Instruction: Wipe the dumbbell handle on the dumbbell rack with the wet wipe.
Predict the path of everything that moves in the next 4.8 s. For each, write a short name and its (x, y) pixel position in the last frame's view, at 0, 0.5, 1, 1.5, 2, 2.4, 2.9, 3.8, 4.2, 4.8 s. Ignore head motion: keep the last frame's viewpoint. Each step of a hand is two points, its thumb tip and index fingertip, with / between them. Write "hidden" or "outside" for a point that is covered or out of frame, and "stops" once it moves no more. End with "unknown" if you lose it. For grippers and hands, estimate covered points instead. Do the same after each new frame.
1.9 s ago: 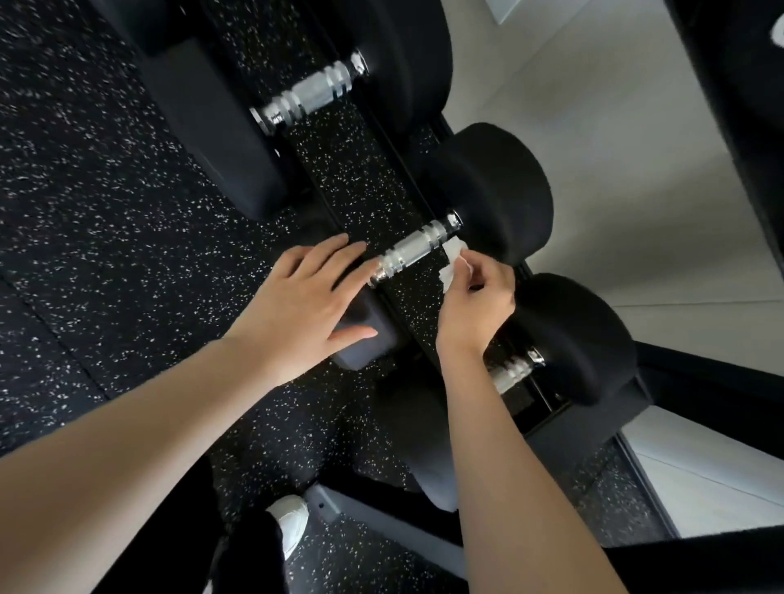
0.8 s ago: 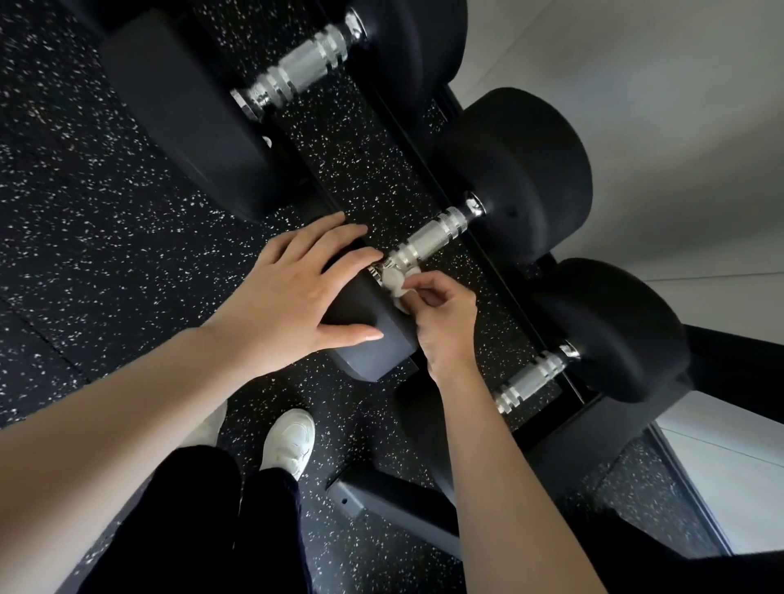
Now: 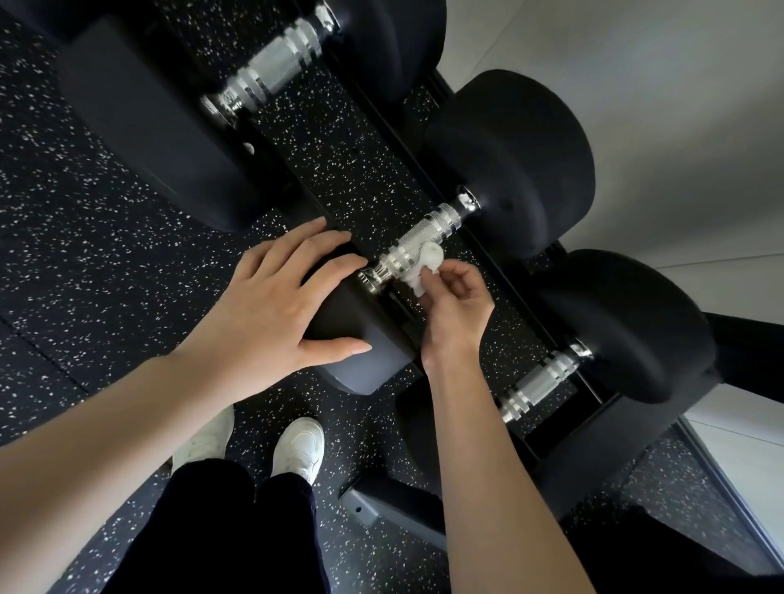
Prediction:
white wet wipe: (425, 263) (461, 234) (405, 284) (433, 202) (430, 211) (424, 244) (450, 212) (395, 291) (377, 256) (385, 243)
right hand: (418, 272)/(432, 264) (449, 244)/(463, 234) (397, 287)/(410, 275) (432, 241)/(454, 215) (443, 234)/(443, 219) (420, 262)/(431, 245) (447, 239)/(466, 217) (387, 301)/(398, 282) (370, 260)/(379, 245) (374, 239)/(381, 237)

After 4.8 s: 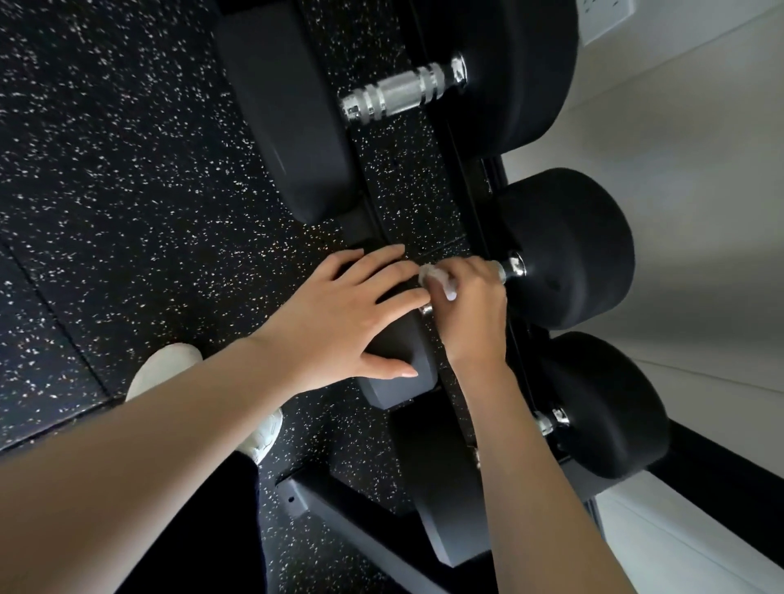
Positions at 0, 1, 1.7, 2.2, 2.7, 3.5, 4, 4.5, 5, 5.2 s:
white wet wipe: (437, 278) (431, 275) (460, 222) (441, 96) (454, 86) (356, 122) (393, 125) (434, 85) (355, 108) (362, 138)
left hand: (412, 360)/(418, 291) (413, 361)/(420, 291) (393, 257)/(386, 177) (336, 138)/(325, 67) (323, 128)/(327, 72) stops
right hand: (430, 273)/(434, 272) (428, 267)/(427, 272) (464, 215)/(473, 208) (454, 89)/(460, 86) (455, 83)/(466, 82) (352, 132)/(360, 120) (386, 126)/(400, 118) (426, 109)/(442, 94) (359, 138)/(376, 114) (356, 140)/(369, 127)

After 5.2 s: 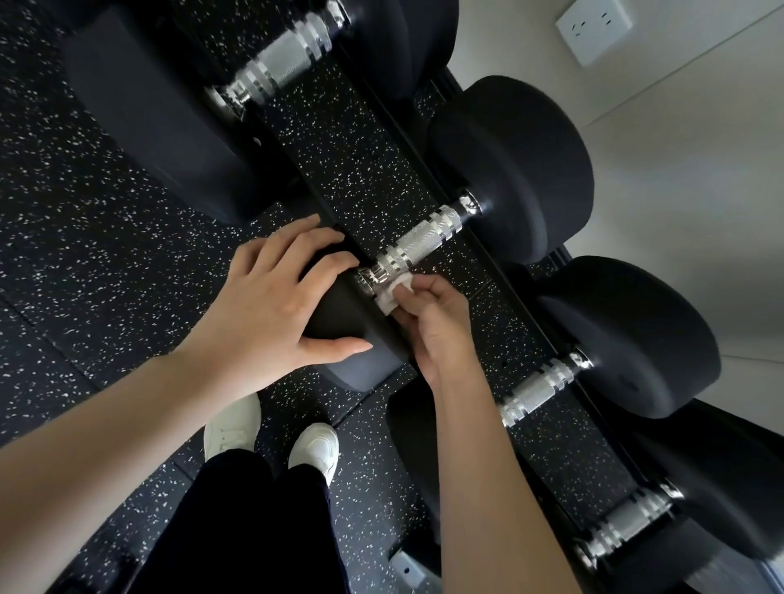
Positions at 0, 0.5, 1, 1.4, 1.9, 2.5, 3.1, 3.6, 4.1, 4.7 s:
white wet wipe: (394, 291) (374, 258) (421, 216) (433, 193) (424, 208) (367, 265) (400, 222) (391, 156) (301, 42) (330, 19)
left hand: (363, 339)/(350, 264) (363, 336)/(348, 263) (366, 336)/(350, 264) (365, 334)/(351, 263) (366, 333)/(353, 259) (365, 333)/(351, 257) (366, 336)/(352, 256) (264, 203)/(235, 131) (166, 122)/(166, 55) (172, 104)/(182, 59)
right hand: (389, 293)/(398, 281) (371, 262)/(375, 256) (416, 214)/(419, 207) (441, 200)/(436, 192) (423, 206)/(418, 197) (357, 248)/(354, 251) (395, 220)/(392, 215) (393, 136)/(390, 130) (313, 20)/(316, 16) (341, 29)/(347, 17)

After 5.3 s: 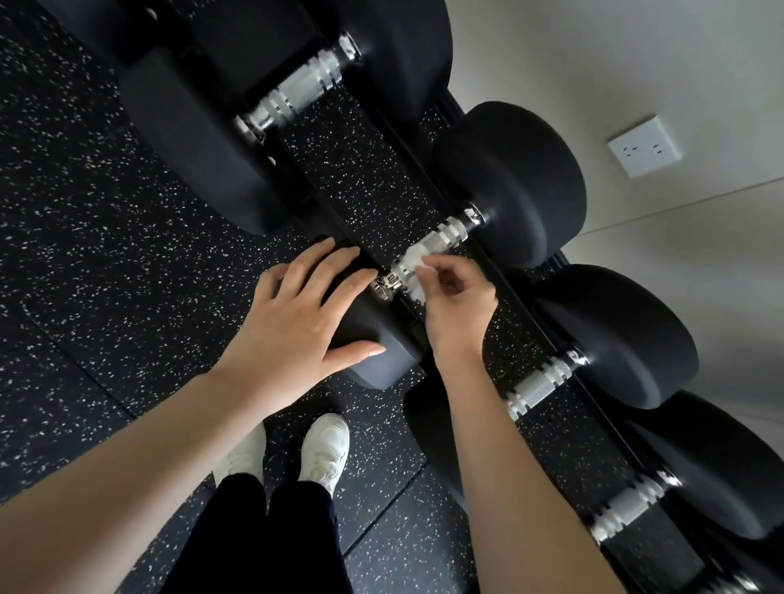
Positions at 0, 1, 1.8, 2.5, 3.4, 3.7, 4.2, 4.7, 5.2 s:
white wet wipe: (415, 272) (437, 271) (458, 249) (402, 295) (410, 276) (396, 276) (443, 219) (444, 225) (389, 266)
right hand: (418, 270)/(420, 260) (440, 267)/(451, 262) (456, 247)/(468, 245) (398, 302)/(408, 297) (407, 271)/(405, 264) (389, 270)/(386, 263) (445, 208)/(444, 204) (435, 221)/(441, 210) (375, 260)/(373, 257)

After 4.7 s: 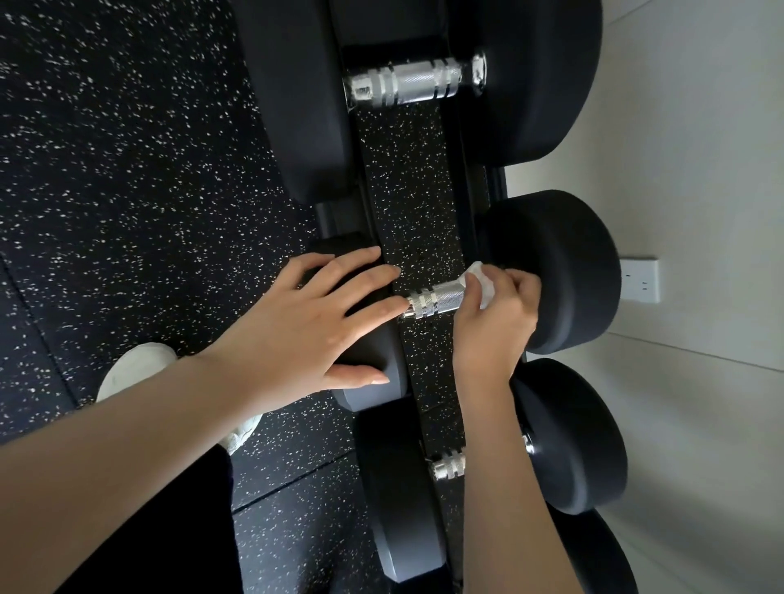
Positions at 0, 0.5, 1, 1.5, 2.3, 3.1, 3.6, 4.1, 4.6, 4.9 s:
white wet wipe: (478, 280) (410, 294) (487, 281) (491, 300) (504, 211) (470, 74) (398, 67) (365, 97) (380, 117) (466, 101)
left hand: (382, 366)/(390, 298) (383, 365)/(389, 297) (385, 365)/(393, 297) (386, 368)/(394, 300) (391, 168)/(376, 106) (309, 70)/(325, 44) stops
right hand: (473, 274)/(481, 266) (401, 283)/(398, 277) (479, 276)/(481, 271) (498, 285)/(499, 287) (510, 200)/(517, 188) (473, 82)/(490, 70) (394, 68)/(405, 57) (356, 101)/(368, 86) (376, 117)/(392, 116) (451, 104)/(472, 106)

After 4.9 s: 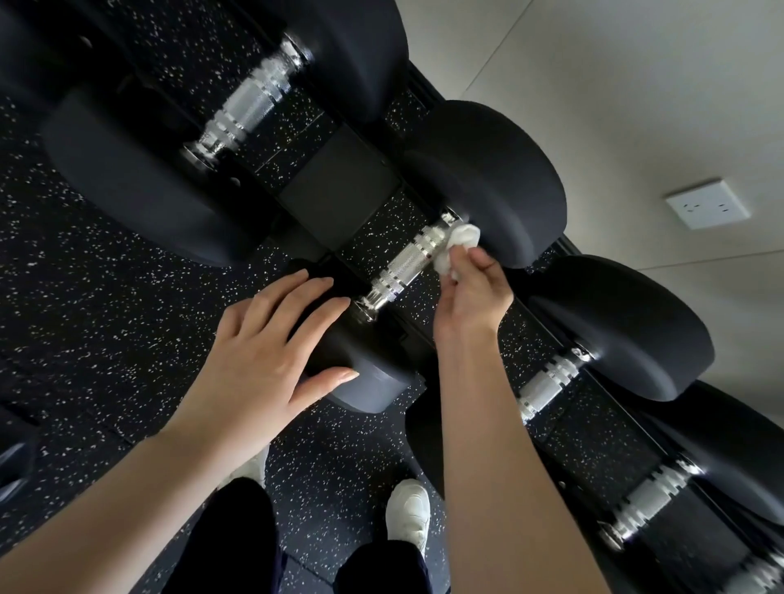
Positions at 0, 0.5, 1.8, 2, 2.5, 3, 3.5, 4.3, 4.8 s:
white wet wipe: (457, 245) (431, 265) (450, 237) (450, 229) (418, 228) (371, 285) (422, 217) (382, 228) (305, 134)
left hand: (350, 365)/(338, 304) (351, 364)/(338, 303) (351, 362)/(337, 302) (350, 361)/(338, 303) (346, 361)/(340, 302) (345, 362)/(339, 302) (346, 361)/(338, 301) (340, 359)/(334, 295) (189, 199)/(168, 138)
right hand: (446, 251)/(465, 250) (421, 272)/(441, 270) (447, 241)/(458, 234) (447, 231)/(455, 221) (419, 226)/(427, 216) (360, 282)/(360, 280) (424, 213)/(428, 202) (378, 225)/(383, 232) (302, 124)/(310, 119)

